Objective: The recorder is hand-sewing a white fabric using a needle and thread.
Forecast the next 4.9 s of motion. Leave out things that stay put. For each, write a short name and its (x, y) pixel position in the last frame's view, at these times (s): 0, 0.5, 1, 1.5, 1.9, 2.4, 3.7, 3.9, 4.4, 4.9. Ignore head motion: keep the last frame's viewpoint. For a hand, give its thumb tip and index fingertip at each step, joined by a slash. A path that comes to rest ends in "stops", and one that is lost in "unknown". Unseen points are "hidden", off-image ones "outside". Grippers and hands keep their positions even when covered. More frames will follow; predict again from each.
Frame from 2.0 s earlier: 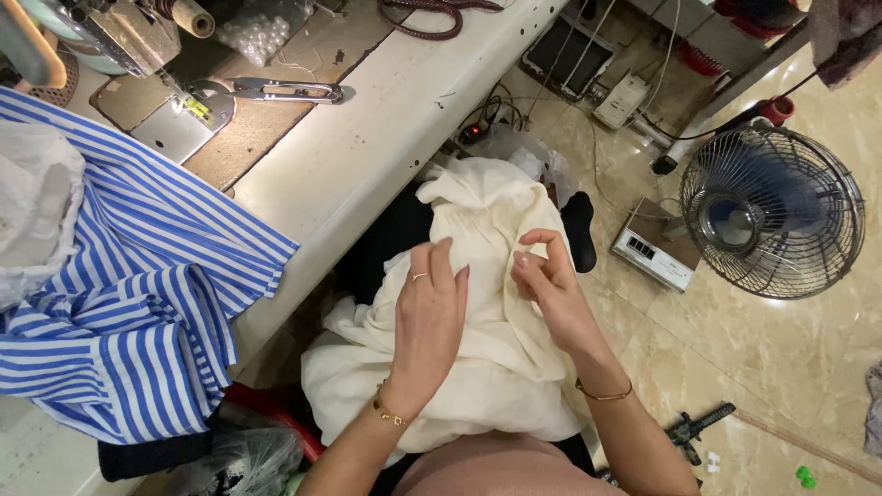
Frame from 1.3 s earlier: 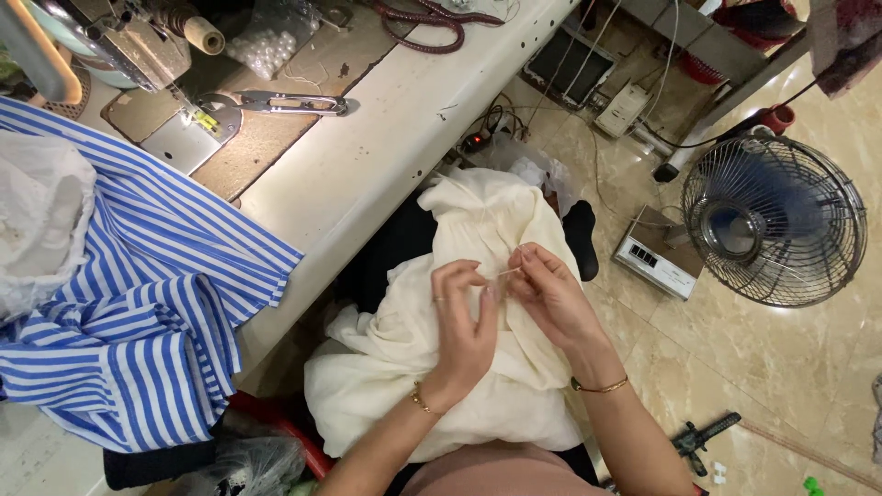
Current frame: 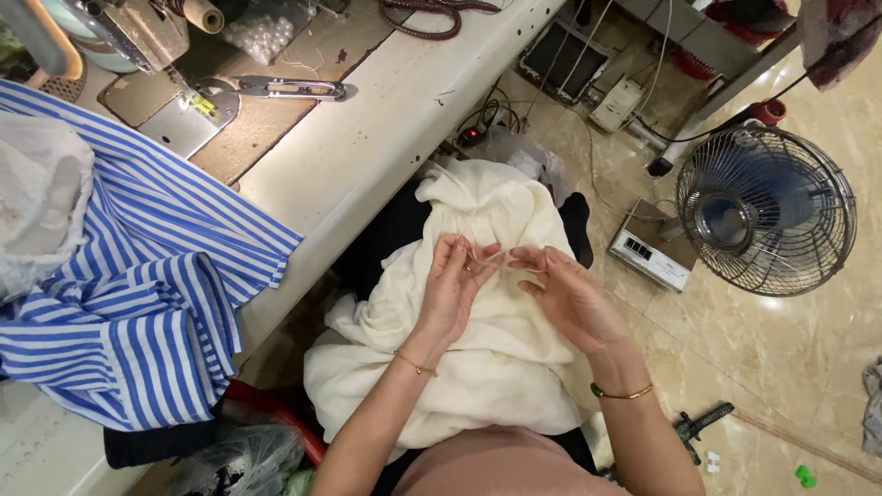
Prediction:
cream white fabric garment: (471, 324) (471, 324) (471, 324) (471, 324) (471, 324) (471, 324) (464, 312) (471, 312) (557, 291) (534, 327)
needle and white thread: (499, 259) (520, 250) (505, 251) (508, 258) (494, 270) (501, 242) (552, 284) (565, 288) (707, 445) (634, 317)
left hand: (459, 242)/(467, 247) (469, 252)/(475, 261) (475, 256)/(479, 263) (476, 266)/(479, 269) (482, 269)/(487, 268) (476, 254)/(478, 255) (460, 192)/(464, 185) (470, 189)/(469, 188) (471, 326)/(480, 327) (510, 251)/(516, 260)
right hand: (550, 255)/(527, 251) (564, 235)/(557, 231) (530, 245)/(534, 226) (553, 250)/(539, 248) (512, 289)/(501, 281) (502, 239)/(515, 243) (565, 297)/(548, 298) (582, 303)/(568, 317) (778, 432)/(727, 437) (677, 329)/(645, 330)

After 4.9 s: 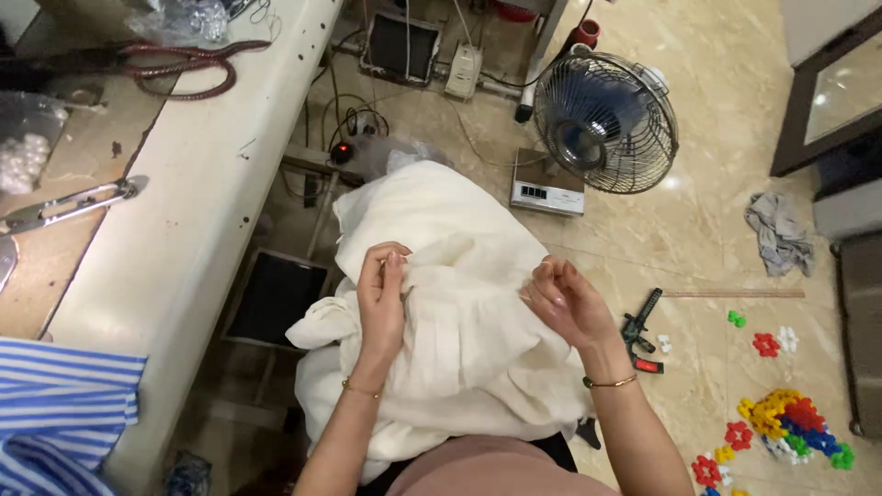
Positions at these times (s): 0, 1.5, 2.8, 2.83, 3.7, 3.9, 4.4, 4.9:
cream white fabric garment: (448, 317) (418, 342) outside stops
needle and white thread: (531, 269) (431, 291) (413, 300) (401, 307) outside (212, 461) (221, 428) (176, 401)
left hand: (395, 255)/(406, 260) (404, 304)/(397, 301) (406, 307)/(414, 296) (394, 314)/(401, 302) (216, 485)/(218, 472) (214, 467)/(221, 453) (203, 450)/(212, 440) (183, 407)/(189, 397)
right hand: (571, 264)/(546, 276) (459, 284)/(445, 295) (414, 304)/(420, 299) (402, 311)/(408, 304) outside (216, 467)/(219, 448) (235, 414)/(241, 404) (179, 407)/(181, 398)

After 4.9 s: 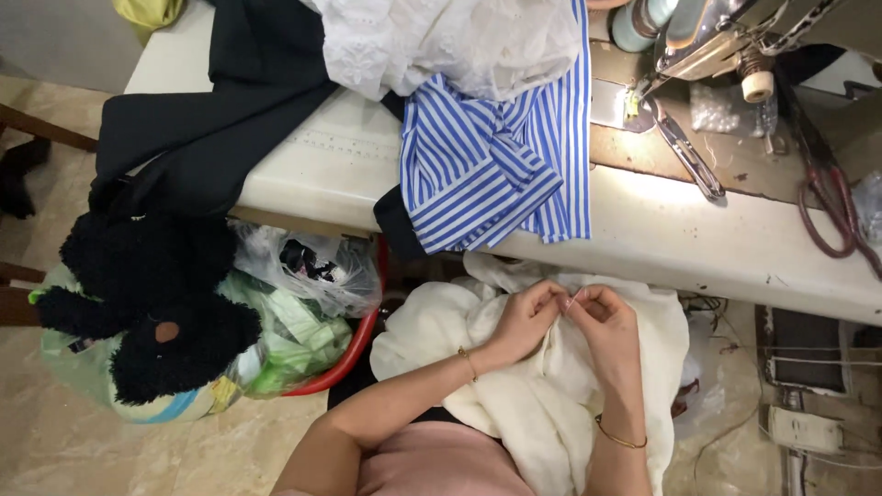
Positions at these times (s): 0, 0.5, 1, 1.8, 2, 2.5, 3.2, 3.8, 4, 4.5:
needle and white thread: (568, 299) (579, 306) (631, 325) (591, 330) (577, 332) (592, 334) (599, 338) (649, 356) (680, 373) (659, 346)
left hand: (561, 303)/(567, 305) (571, 309)/(578, 308) (589, 303)/(592, 303) (554, 330)/(558, 345) (548, 327)/(557, 339) (564, 335)/(559, 323) (584, 342)/(573, 348) (632, 340)/(615, 345) (637, 334)/(620, 339) (615, 322)/(593, 333)
right hand: (568, 305)/(574, 304) (580, 312)/(593, 313) (641, 343)/(647, 346) (637, 338)/(628, 345) (620, 337)/(602, 335) (619, 340)/(608, 333) (601, 336)/(596, 325) (662, 363)/(663, 369) (708, 391)/(699, 397) (708, 374)/(700, 364)

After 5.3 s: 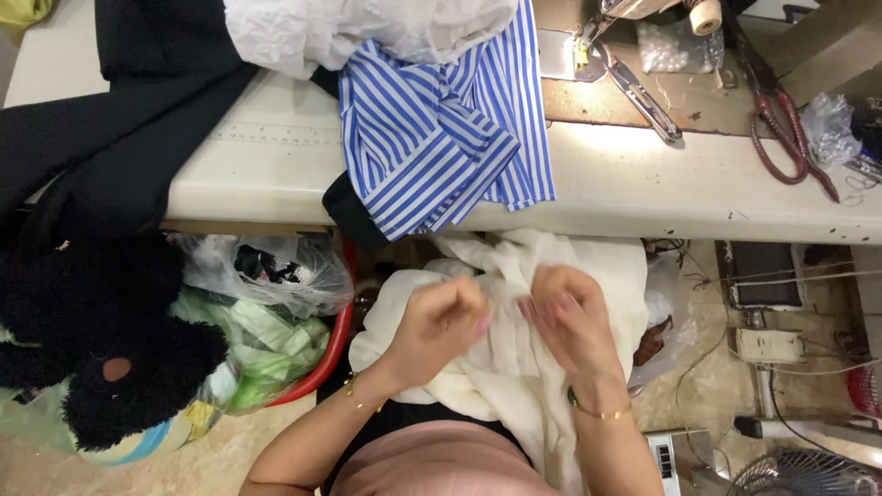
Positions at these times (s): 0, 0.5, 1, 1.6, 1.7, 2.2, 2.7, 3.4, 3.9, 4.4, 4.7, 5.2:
needle and white thread: (510, 303) (537, 272) (537, 278) (576, 289) (581, 288) (607, 275) (569, 261) (537, 244) (528, 277) (552, 272) (590, 263) (595, 259)
left hand: (490, 318)/(472, 327) (514, 276)/(507, 274) (525, 287)/(523, 291) (554, 280)/(555, 281) (557, 280)/(558, 283) (576, 282)/(579, 277) (506, 252)/(505, 260) (488, 265)/(489, 272) (498, 259)/(503, 265) (532, 278)/(542, 273) (565, 266)/(574, 259) (533, 237)/(540, 238)
right hand: (560, 298)/(556, 312) (556, 276)/(536, 255) (552, 269)/(531, 278) (570, 284)/(579, 285) (579, 282)/(584, 287) (631, 282)/(620, 286) (651, 275)/(637, 281) (593, 241)/(580, 254) (573, 296)/(549, 288) (570, 263)/(562, 264) (595, 270)/(605, 276) (667, 262)/(654, 278)

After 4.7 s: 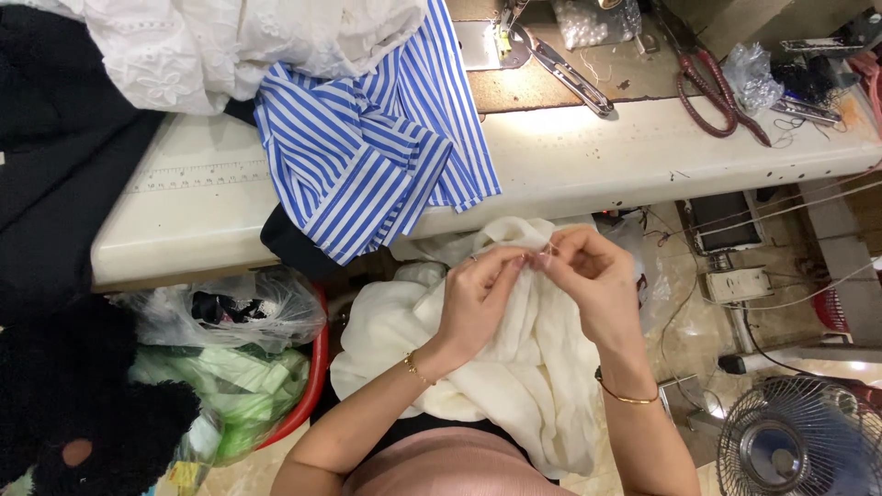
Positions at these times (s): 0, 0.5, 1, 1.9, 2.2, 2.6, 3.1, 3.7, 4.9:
needle and white thread: (540, 254) (545, 247) (545, 260) (551, 275) (565, 272) (569, 267) (572, 248) (557, 248) (509, 267)
left hand: (516, 262)/(524, 252) (483, 236)/(491, 235) (496, 279)/(508, 283) (524, 287)/(530, 283) (539, 270)/(546, 270) (542, 265)/(547, 265) (528, 250)/(529, 249) (487, 257)/(489, 264) (491, 283)/(506, 285)
right hand: (546, 259)/(557, 264) (612, 239)/(603, 257) (580, 255)/(556, 231) (553, 266)/(549, 268) (564, 262)/(564, 266) (571, 256)/(570, 260) (623, 241)/(603, 249) (630, 242)/(627, 258) (544, 241)/(525, 253)

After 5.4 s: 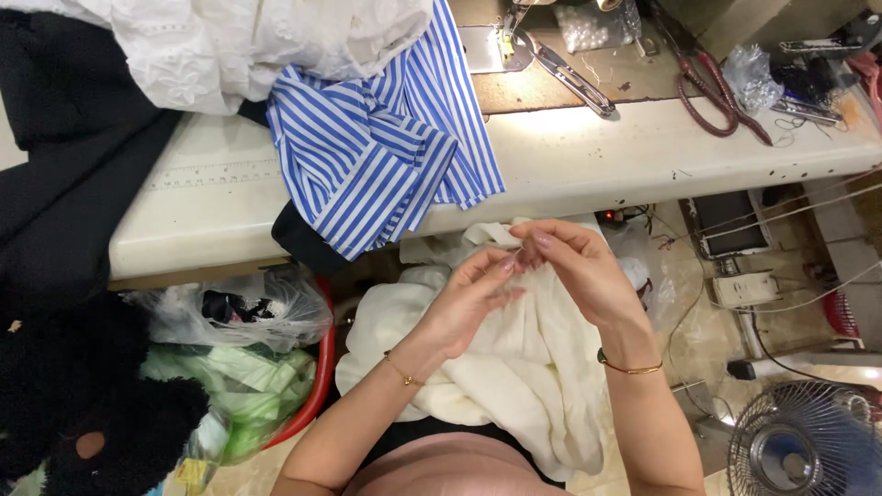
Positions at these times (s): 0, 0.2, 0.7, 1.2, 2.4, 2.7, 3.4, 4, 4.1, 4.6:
needle and white thread: (521, 254) (521, 251) (527, 257) (520, 267) (542, 249) (539, 241) (554, 239) (544, 233) (544, 235) (521, 258)
left hand: (508, 264)/(514, 269) (511, 261)/(517, 267) (506, 257)/(512, 264) (512, 268)/(514, 274) (529, 246)/(531, 253) (529, 240)/(534, 250) (537, 252)/(540, 251) (511, 233)/(512, 237) (508, 231)/(509, 237) (507, 246)/(509, 248)
right hand: (539, 241)/(517, 235) (538, 241)/(522, 243) (559, 247)/(545, 263) (548, 276)/(528, 268) (535, 249)/(546, 248) (547, 247)/(548, 250) (577, 233)/(559, 231) (594, 231)/(584, 241) (584, 229)/(576, 240) (547, 277)/(533, 267)

